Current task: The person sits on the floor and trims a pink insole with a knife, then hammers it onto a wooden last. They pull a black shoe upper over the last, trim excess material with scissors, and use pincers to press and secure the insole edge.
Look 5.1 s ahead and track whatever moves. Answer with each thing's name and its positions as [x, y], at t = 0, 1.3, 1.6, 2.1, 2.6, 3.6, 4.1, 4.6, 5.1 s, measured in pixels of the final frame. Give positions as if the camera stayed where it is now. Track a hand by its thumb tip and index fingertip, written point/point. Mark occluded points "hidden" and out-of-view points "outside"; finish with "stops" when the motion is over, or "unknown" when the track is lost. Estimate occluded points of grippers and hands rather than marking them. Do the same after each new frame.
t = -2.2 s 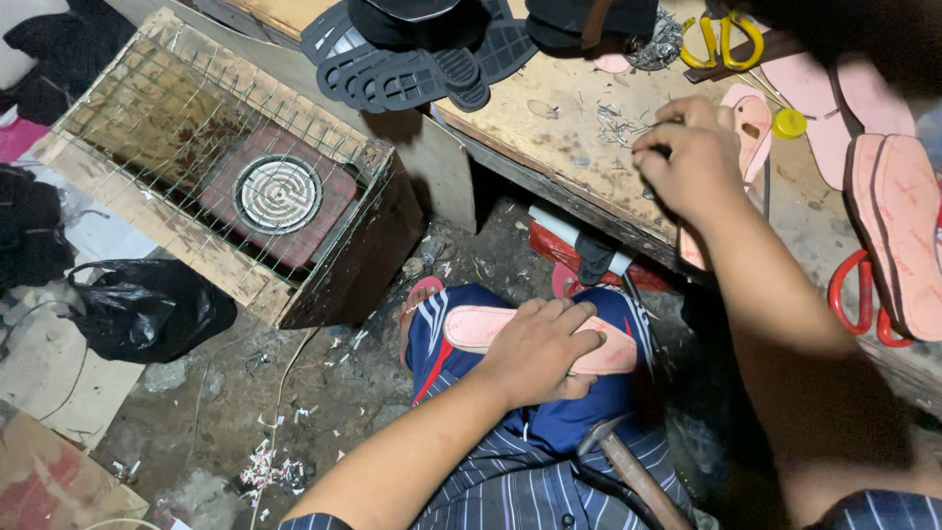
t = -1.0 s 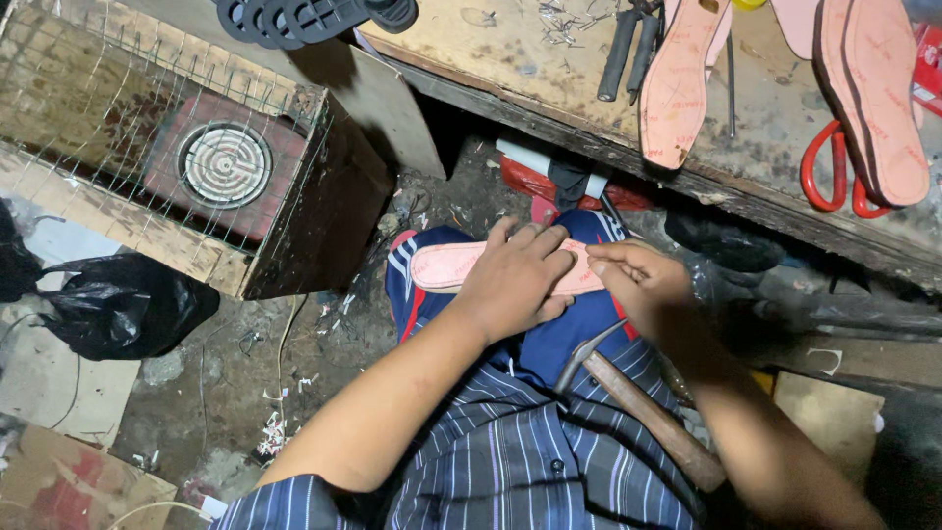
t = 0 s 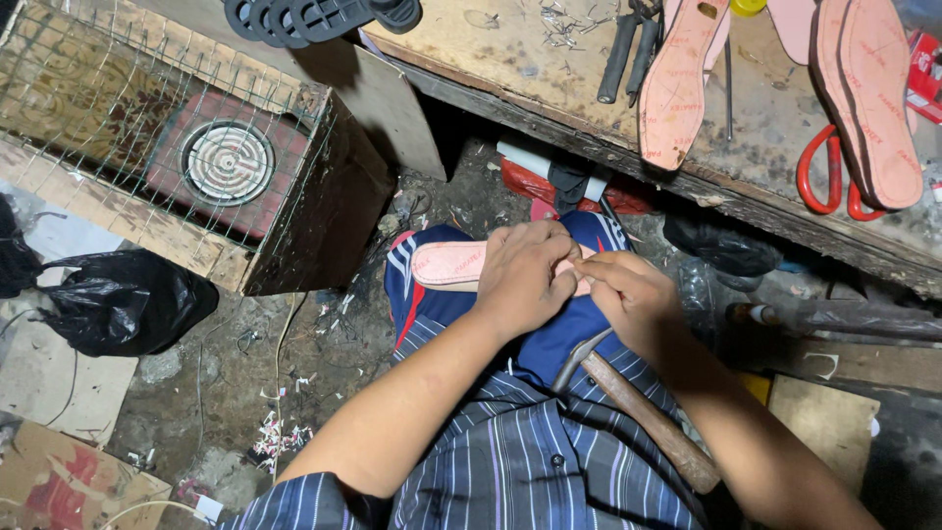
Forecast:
wooden shoe last: [465, 286] [466, 284] [465, 282] [462, 280] [464, 282] [512, 307] [454, 296] [469, 289] [460, 303]
wooden-handled hammer: [636, 408] [649, 319] [647, 316] [646, 319] [648, 308] [783, 173] [768, 178] stops
left hand: [572, 277]/[572, 260] [571, 273]/[567, 270] [574, 295]/[569, 268] [577, 305]/[568, 252] [574, 306]/[567, 251] [530, 287]/[558, 225] [422, 252]/[485, 206] [424, 247]/[477, 243] [435, 295]/[474, 257]
right hand: [598, 279]/[583, 267] [646, 362]/[664, 316] [647, 362]/[668, 318] [642, 361]/[663, 321] [640, 358]/[642, 356] [762, 227]/[813, 192] [629, 309]/[644, 261] [518, 389]/[521, 315] [556, 359]/[547, 325]

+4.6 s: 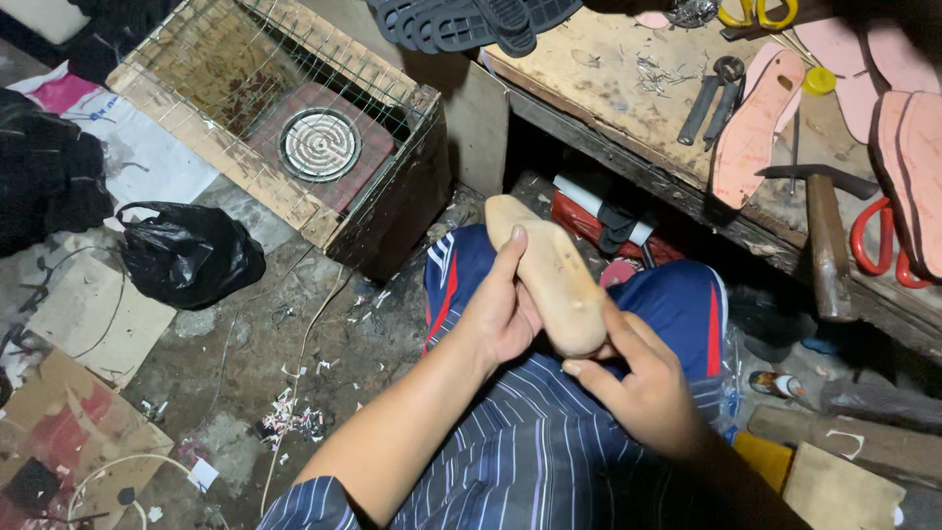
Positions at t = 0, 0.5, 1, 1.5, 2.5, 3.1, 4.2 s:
wooden shoe last: [548, 275] [541, 285] [548, 295] [516, 264] [450, 183] [283, 104] [280, 109]
left hand: [511, 233]/[553, 242] [523, 270]/[555, 249] [552, 293]/[558, 252] [480, 217]/[537, 229] [437, 167]/[415, 132] [268, 66]/[267, 78] [500, 234]/[490, 224]
right hand: [577, 373]/[592, 305] [602, 366]/[595, 335] [595, 367]/[584, 342] [620, 358]/[620, 335] [618, 352]/[620, 330] [616, 350]/[617, 331] [661, 47]/outside

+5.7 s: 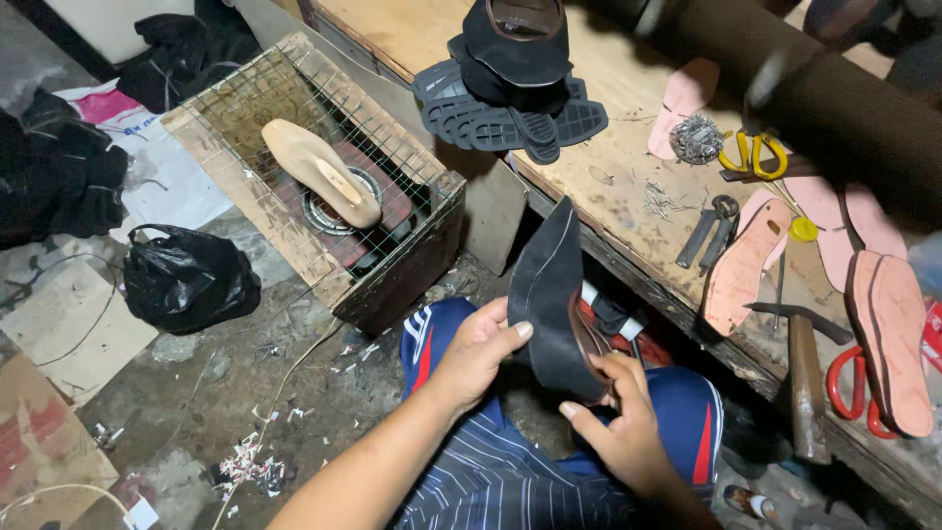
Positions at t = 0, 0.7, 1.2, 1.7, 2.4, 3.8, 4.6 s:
black shoe upper with brown trim: [559, 306] [623, 89] [627, 104] stops
black shoe upper with brown trim: [517, 38] [517, 38] [475, 58] [522, 288] [580, 374] [297, 293] [325, 231]
left hand: [523, 326]/[543, 305] [487, 317]/[481, 307] [481, 305]/[471, 277] [446, 330]/[434, 282] [529, 442]/[514, 349] [268, 265]/[275, 276] [298, 241]/[303, 250]
right hand: [572, 404]/[595, 364] [606, 129]/[637, 96] [499, 163]/[491, 109] [614, 327]/[621, 318] [670, 344]/[695, 322] [666, 407]/[681, 404] [665, 401]/[679, 402]

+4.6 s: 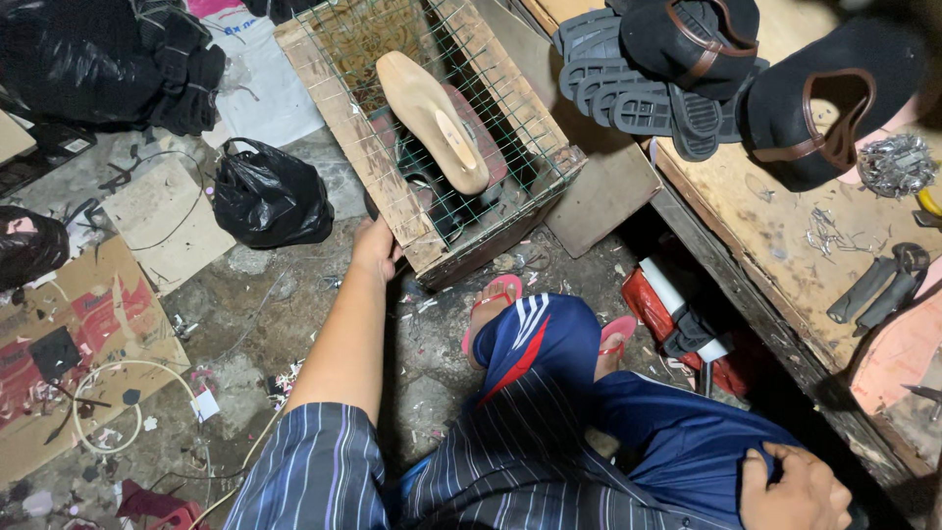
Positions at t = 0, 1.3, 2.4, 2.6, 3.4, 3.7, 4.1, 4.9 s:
wooden shoe last: [431, 122] [431, 122] [431, 122] [431, 122] [426, 116] [410, 135] [660, 401] [648, 436]
black shoe upper with brown trim: [419, 184] [454, 161] [335, 203] [276, 202] [802, 522] [791, 522] outside outside
left hand: [395, 193]/[396, 202] [415, 163]/[421, 171] [339, 197]/[339, 211] [286, 233]/[289, 229] [482, 157]/[421, 141] [429, 183]/[424, 165] [596, 386]/[620, 356] [649, 463]/[670, 422]
right hand: [752, 452]/[769, 457] [747, 450]/[766, 457] [747, 449]/[764, 453] [734, 451]/[749, 445] outside/[843, 519] outside outside outside

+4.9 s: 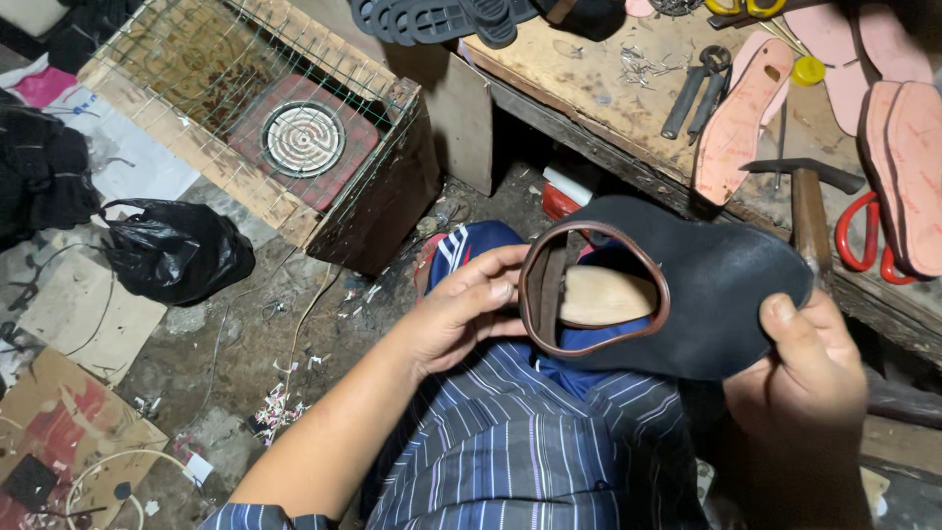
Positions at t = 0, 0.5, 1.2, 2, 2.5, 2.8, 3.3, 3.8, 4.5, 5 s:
wooden shoe last: [589, 294] [589, 294] [589, 294] [562, 288] [564, 295] [564, 294] [619, 345] [568, 367] [487, 249] [475, 260]
black shoe upper with brown trim: [662, 291] [590, 273] [571, 295] [582, 300] [582, 305] [583, 302] [636, 304] [581, 306] [495, 253] [461, 222]
left hand: [508, 283]/[535, 253] [484, 271]/[489, 240] [477, 267]/[460, 255] [498, 271]/[499, 273] [496, 290]/[500, 266] [497, 292]/[495, 259] [557, 356]/[577, 295] [621, 228]/[611, 215] [467, 158]/[469, 174] [455, 152]/[439, 154]
right hand: [774, 298]/[750, 267] [699, 287]/[687, 274] [662, 296]/[667, 298] [672, 307]/[678, 306] [674, 306]/[680, 305] [680, 308]/[684, 307] [728, 221]/[733, 216] [624, 184]/[617, 178] [563, 296]/[534, 311] [564, 280]/[562, 244]

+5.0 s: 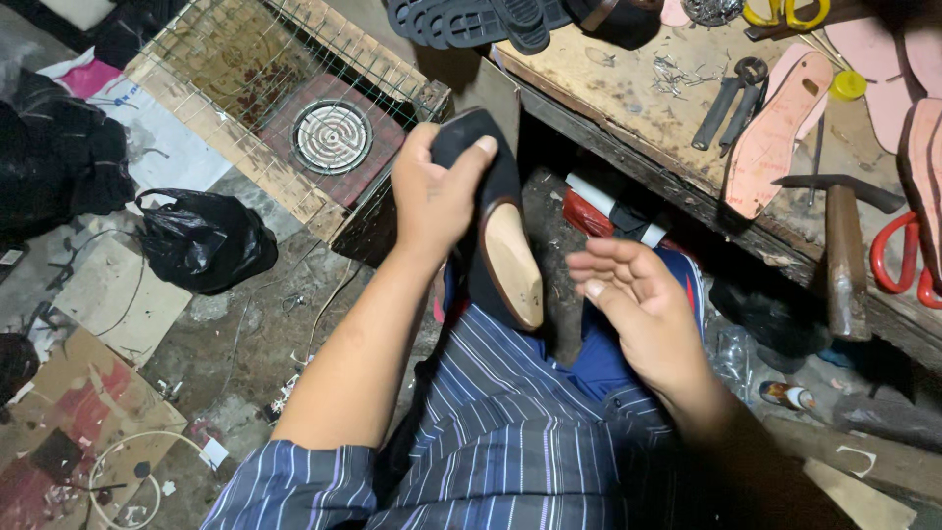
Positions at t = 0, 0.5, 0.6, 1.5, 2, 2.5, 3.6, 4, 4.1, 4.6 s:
wooden shoe last: [508, 258] [553, 270] [559, 276] [501, 238] [495, 235] [496, 230] [524, 291] [496, 221] [483, 216] [544, 285]
black shoe upper with brown trim: [490, 221] [548, 255] [555, 262] [504, 236] [525, 264] [516, 256] [529, 294] [520, 266] [512, 258] [556, 288]
metal pincers: [732, 103] [732, 103] [732, 103] [737, 81] [827, 46] [678, 362] [669, 376] [669, 376] [669, 376] hidden
red-handled scissors: [904, 252] [904, 252] [904, 252] [904, 252] [904, 252] [904, 252] [922, 234] [922, 286] [902, 292] [695, 316]
left hand: [488, 152]/[472, 153] [585, 302]/[567, 247] [579, 297]/[562, 247] [527, 265]/[532, 223] [556, 325]/[573, 276] [553, 290]/[556, 243] [539, 325]/[548, 280] [534, 330]/[563, 276] [533, 320]/[561, 264] [563, 316]/[574, 256]
right hand: [591, 284]/[590, 248] [595, 257]/[618, 201] [592, 262]/[620, 205] [683, 123]/[736, 118] [824, 145]/[807, 130] [726, 364]/[695, 372] [894, 246]/outside [888, 268]/[889, 275] [888, 289]/[874, 290] [656, 369]/[668, 303]

